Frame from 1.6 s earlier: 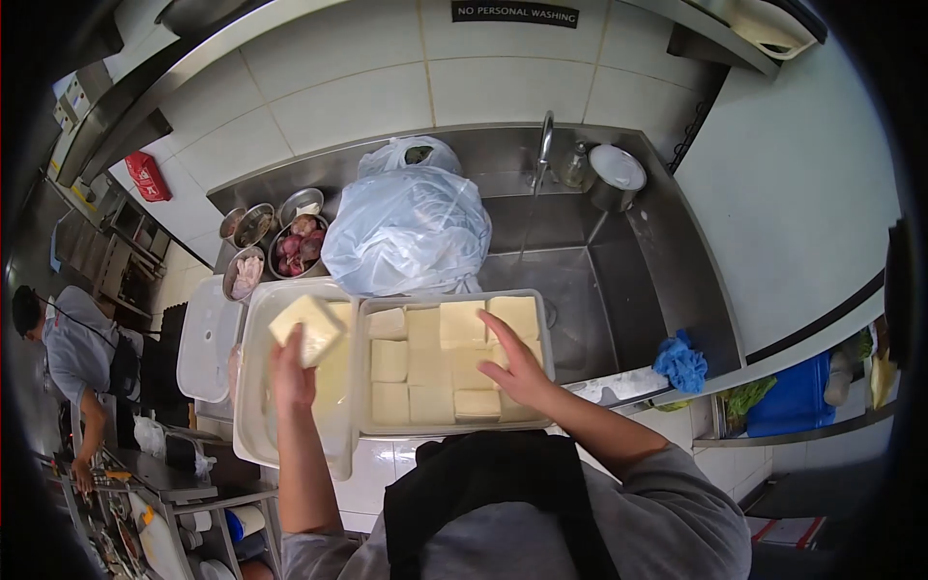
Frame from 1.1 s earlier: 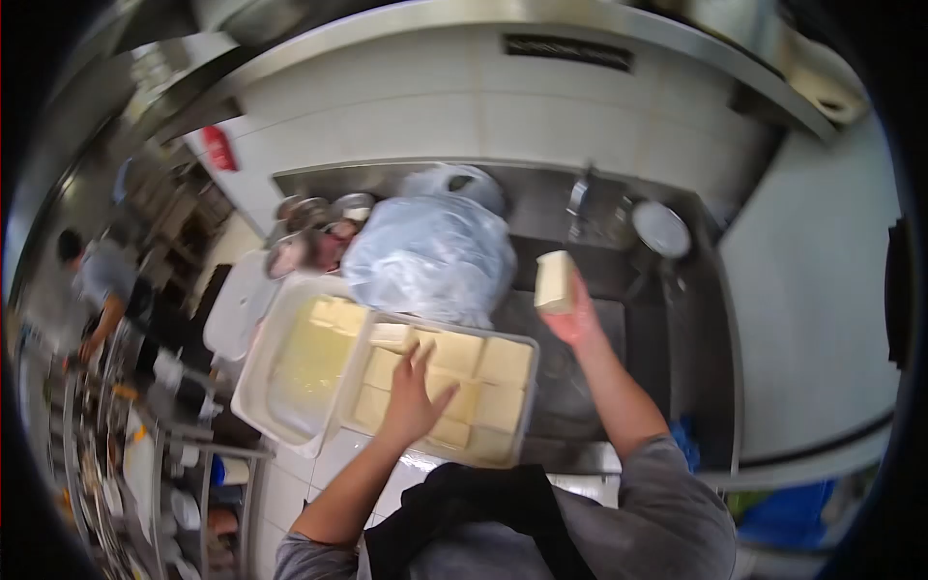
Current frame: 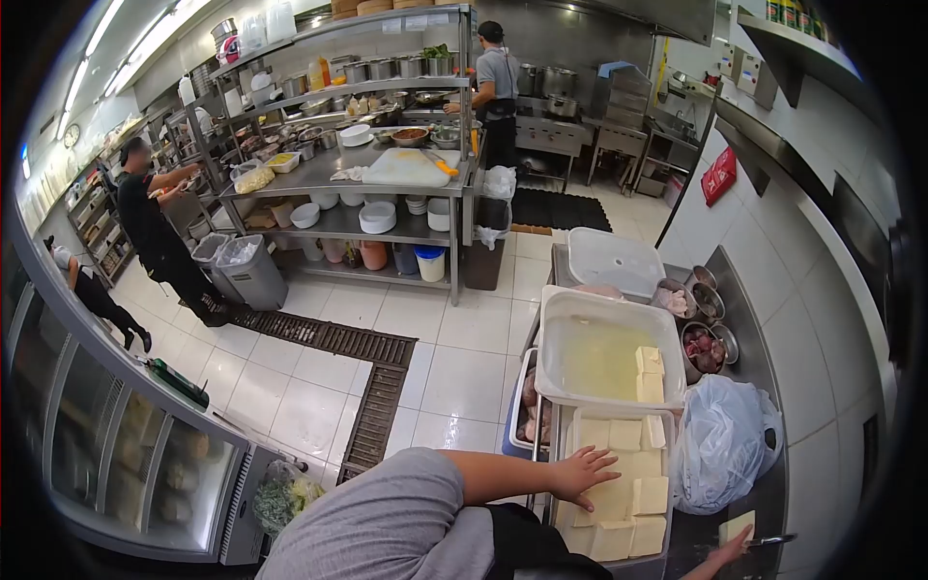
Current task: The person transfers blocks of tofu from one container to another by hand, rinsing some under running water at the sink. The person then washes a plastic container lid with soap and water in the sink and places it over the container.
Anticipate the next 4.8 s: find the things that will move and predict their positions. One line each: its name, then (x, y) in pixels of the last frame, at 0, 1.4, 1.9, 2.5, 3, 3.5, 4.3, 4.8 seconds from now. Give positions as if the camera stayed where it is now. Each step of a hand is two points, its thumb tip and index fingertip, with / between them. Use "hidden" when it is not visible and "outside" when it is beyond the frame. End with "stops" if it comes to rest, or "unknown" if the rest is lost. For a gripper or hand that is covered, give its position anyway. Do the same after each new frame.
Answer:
pale tofu block: (737, 528) hidden hidden (711, 551) (670, 463) (624, 463) (617, 492) (618, 505)

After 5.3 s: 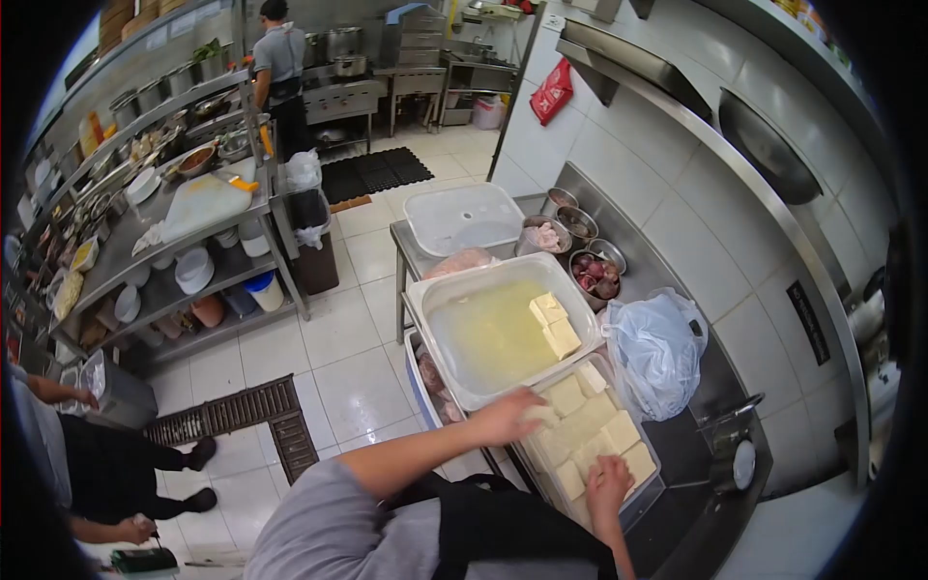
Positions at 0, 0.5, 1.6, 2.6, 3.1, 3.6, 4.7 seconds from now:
pale tofu block: (548, 309) (548, 309) (540, 311) (512, 318) (498, 333) (495, 338) (652, 365)
left hand: (537, 424)/(540, 403) (301, 505)/(293, 498) (314, 494)/(307, 490) (310, 509)/(302, 506) (309, 510)/(302, 506) (298, 502)/(291, 494) (310, 464)/(304, 454)
right hand: (594, 470)/(602, 458) (555, 320)/(562, 311) (534, 309)/(554, 300) (501, 329)/(521, 302) (496, 342)/(507, 307) (496, 345)/(496, 310) (671, 368)/(656, 353)

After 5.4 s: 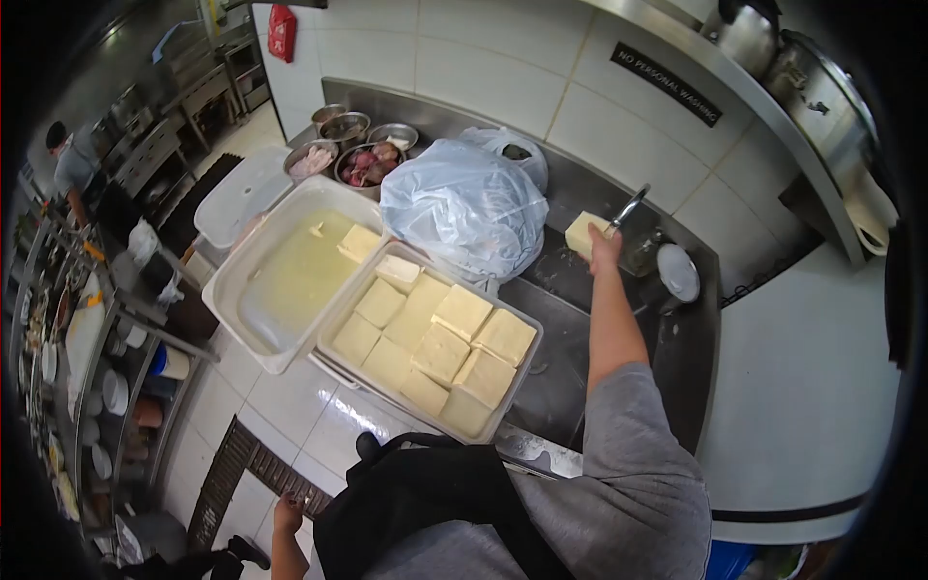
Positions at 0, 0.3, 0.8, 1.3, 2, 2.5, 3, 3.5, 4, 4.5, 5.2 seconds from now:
pale tofu block: (589, 236) (586, 248) (461, 302) (387, 349) stops
pale tofu block: (360, 244) (360, 244) (360, 244) (360, 244) (360, 244) (366, 244) (355, 250) (381, 267) (583, 279) (589, 250) (427, 286)
left hand: (303, 502)/(292, 495) (308, 520)/(296, 514) (333, 370)/(336, 357) (273, 389)/(274, 376) (311, 270)/(315, 265) (373, 239)/(363, 232) (357, 243)/(359, 242) (381, 258)/(391, 253) (430, 324)/(416, 277) (386, 348)/(380, 323) (422, 267)/(432, 257)
right hand: (590, 225)/(602, 226) (584, 241)/(597, 229) (456, 303)/(456, 264) (371, 353)/(367, 331) (375, 342)/(393, 314) (486, 458)/(509, 447) (489, 455)/(510, 445) (465, 338)/(468, 323) (598, 276)/(581, 269) (584, 242)/(589, 235) (439, 265)/(450, 254)

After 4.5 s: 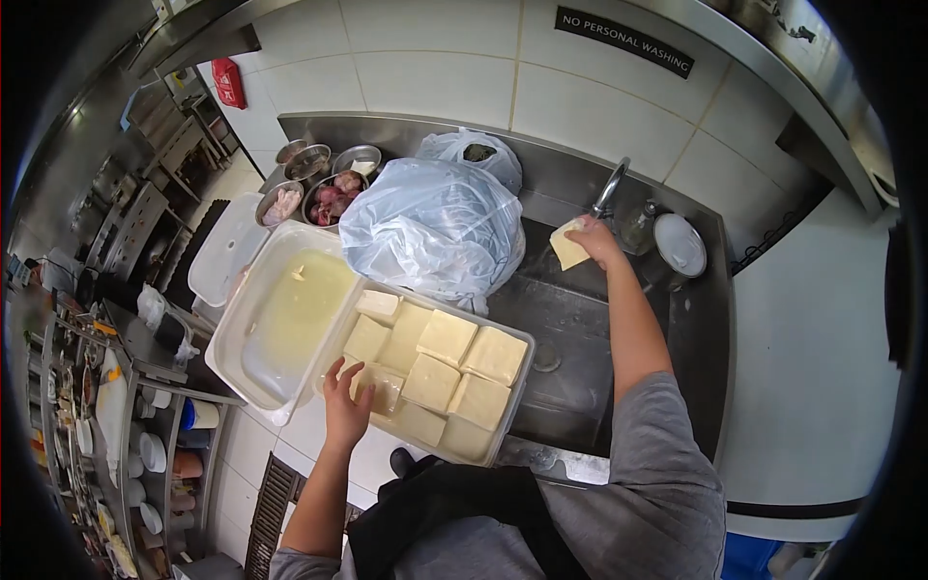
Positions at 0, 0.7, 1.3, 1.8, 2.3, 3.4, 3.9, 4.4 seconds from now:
pale tofu block: (573, 244) (392, 327) (387, 326) (404, 335) stops
left hand: (372, 389)/(361, 367) (384, 309)/(397, 293) (383, 318)/(391, 317) (392, 326)/(402, 336) (393, 349)/(374, 338) (401, 383)/(397, 350) (330, 398)/(321, 387) (324, 382)/(329, 371)
right hand: (566, 236)/(572, 225) (398, 305)/(413, 287) (409, 321)/(417, 314) (431, 341)/(430, 321) (522, 282)/(521, 276) (619, 234)/(619, 228) (546, 374)/(540, 372) (508, 411)/(525, 398)

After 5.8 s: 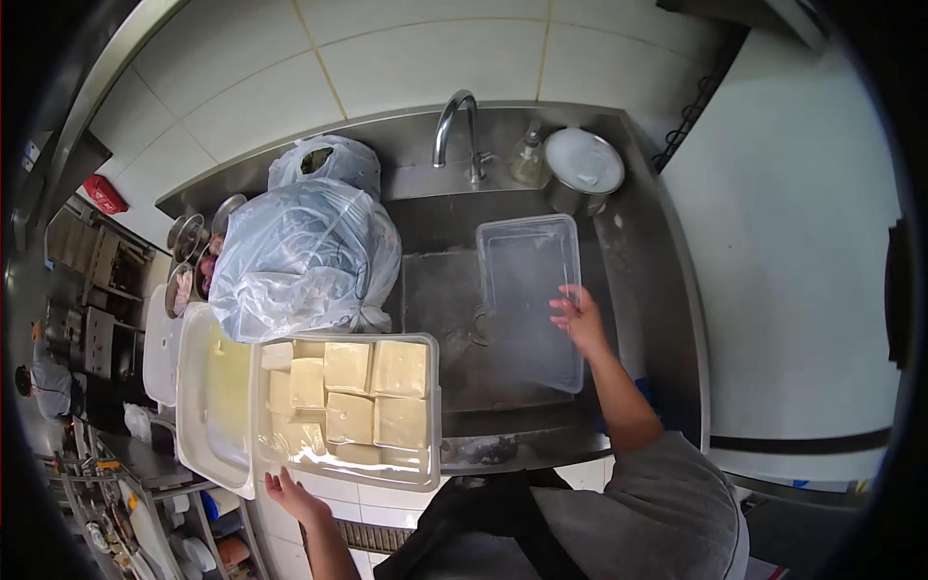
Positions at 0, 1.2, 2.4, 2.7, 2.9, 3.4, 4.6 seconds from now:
clear plastic lid: (531, 302) (519, 269) (525, 262) (510, 281) (530, 258) (487, 277) (517, 301)
soapy green scouring pad: hidden (519, 228) (542, 291) (570, 260) (574, 279) (537, 324) (500, 230)
left hand: (282, 464)/(272, 460) (490, 260)/(474, 220) (489, 246)/(475, 231) (492, 259)/(482, 246) (503, 243)/(506, 232) (461, 282)/(486, 268) (509, 340)/(493, 278)
right hand: (562, 301)/(561, 290) (542, 222)/(544, 202) (533, 296)/(545, 282) (568, 242)/(570, 248) (585, 255)/(576, 259) (546, 300)/(531, 300) (506, 239)/(513, 218)

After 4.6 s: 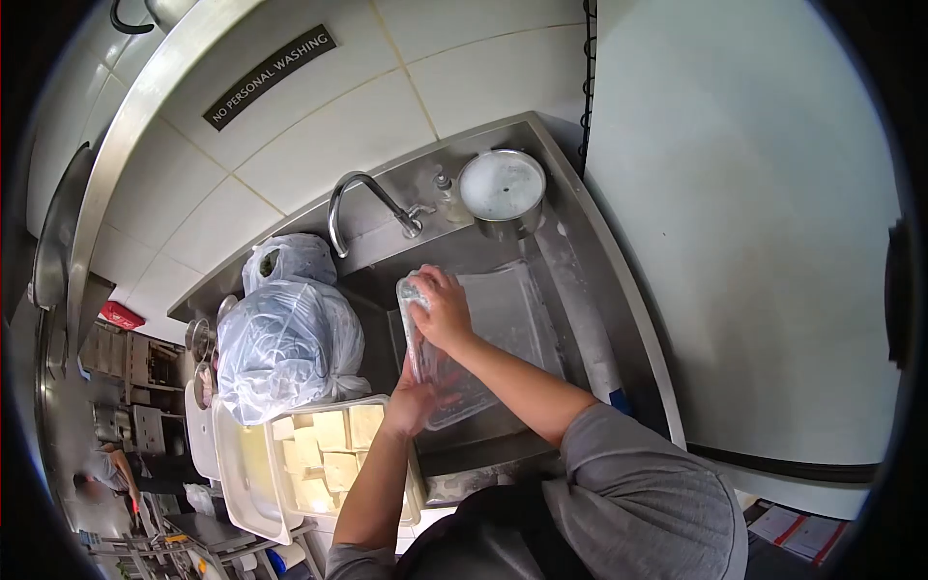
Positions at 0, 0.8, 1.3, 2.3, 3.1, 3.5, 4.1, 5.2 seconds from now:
clear plastic lid: (442, 355) (447, 313) (453, 322) (453, 364) (467, 353) (457, 367) (481, 361) (476, 369)
soapy green scouring pad: (412, 294) (429, 369) (446, 391) (429, 295) (434, 304) (449, 307) (428, 271) (440, 294)
left hand: (438, 394)/(418, 339) (409, 337)/(407, 312) (406, 346)/(401, 320) (457, 392)/(443, 348) (454, 381)/(441, 344) (442, 407)/(433, 379) (491, 423)/(467, 375) (479, 406)/(468, 368)
right hand: (420, 300)/(420, 279) (441, 380)/(428, 361) (454, 404)/(444, 397) (438, 320)/(429, 302) (413, 313)/(427, 307) (447, 292)/(449, 296) (418, 268)/(430, 269) (424, 297)/(442, 301)

